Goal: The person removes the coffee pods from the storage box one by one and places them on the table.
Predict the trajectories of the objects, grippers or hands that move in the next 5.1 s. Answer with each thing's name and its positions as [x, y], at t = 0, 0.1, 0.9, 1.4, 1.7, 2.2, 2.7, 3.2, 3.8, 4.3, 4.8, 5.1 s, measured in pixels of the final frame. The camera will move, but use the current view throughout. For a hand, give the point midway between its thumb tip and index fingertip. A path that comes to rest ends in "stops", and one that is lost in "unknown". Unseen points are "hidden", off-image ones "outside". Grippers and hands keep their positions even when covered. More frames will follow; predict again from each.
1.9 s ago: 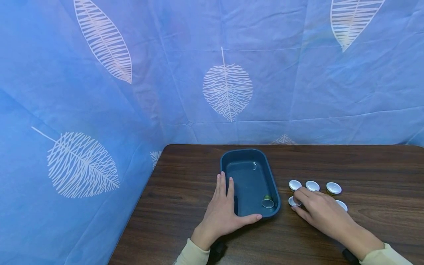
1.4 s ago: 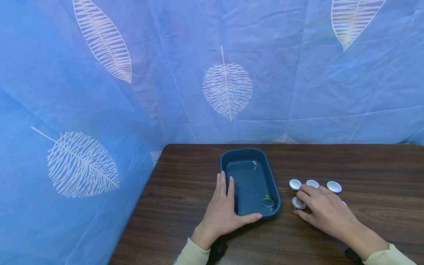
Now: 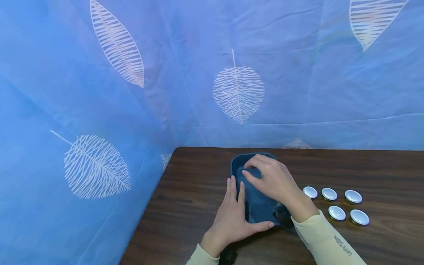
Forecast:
coffee pod with silver foil lid: [280, 209] [280, 209] [280, 209] [280, 209] [274, 206] [266, 200] [265, 203] [265, 200] [265, 197] [275, 188] [314, 177] [327, 178]
right hand: [248, 172] [249, 172] [261, 190] [266, 204] [269, 208] [274, 206] [264, 201] [262, 199] [262, 199] [273, 191] [313, 179] [328, 182]

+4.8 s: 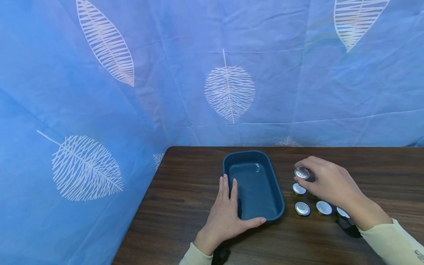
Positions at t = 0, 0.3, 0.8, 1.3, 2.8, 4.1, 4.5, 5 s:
coffee pod with silver foil lid: [302, 174] [314, 174] [318, 171] [313, 173] stops
right hand: [301, 175] [315, 178] [319, 175] [316, 176] [337, 188] [346, 214] [350, 218] [347, 219]

